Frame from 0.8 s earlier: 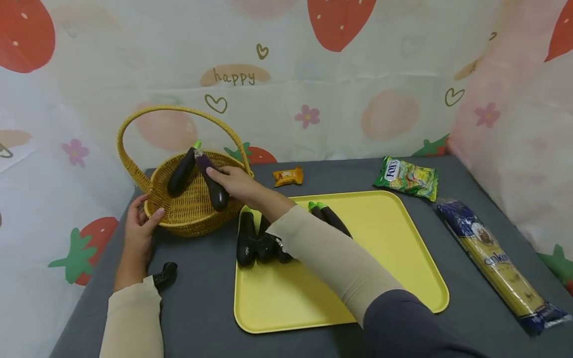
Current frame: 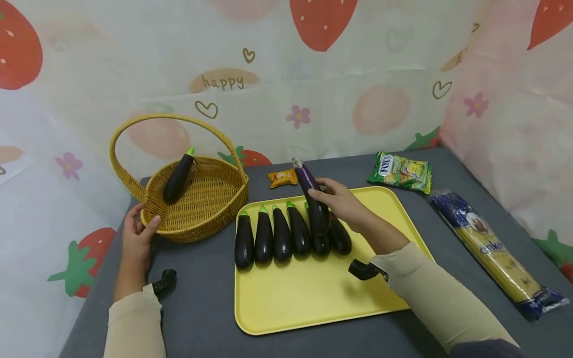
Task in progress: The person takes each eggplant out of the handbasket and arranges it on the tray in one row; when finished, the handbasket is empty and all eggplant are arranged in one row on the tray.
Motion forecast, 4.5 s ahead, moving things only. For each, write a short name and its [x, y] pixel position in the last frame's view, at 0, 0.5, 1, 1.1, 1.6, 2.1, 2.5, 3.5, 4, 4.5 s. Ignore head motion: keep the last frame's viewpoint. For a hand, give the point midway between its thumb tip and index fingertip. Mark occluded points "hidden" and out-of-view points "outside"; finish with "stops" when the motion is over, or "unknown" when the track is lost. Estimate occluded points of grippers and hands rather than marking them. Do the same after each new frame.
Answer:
purple eggplant with pale stem: [310, 188] [352, 213] [351, 224] [350, 224] stops
dark eggplant with green stem: [178, 177] [178, 177] [178, 177] [178, 177] [178, 177] [183, 183] [189, 187] [176, 178] [189, 189] [196, 193]
right hand: [305, 185] [342, 199] [340, 209] [340, 206] [275, 183] [196, 182] [195, 187] stops

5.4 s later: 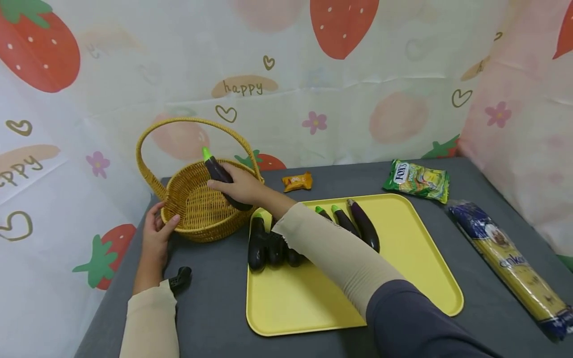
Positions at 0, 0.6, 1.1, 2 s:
dark eggplant with green stem: [226, 182] [270, 193] [341, 201] [386, 223]
right hand: [215, 173] [265, 181] [326, 191] [372, 207]

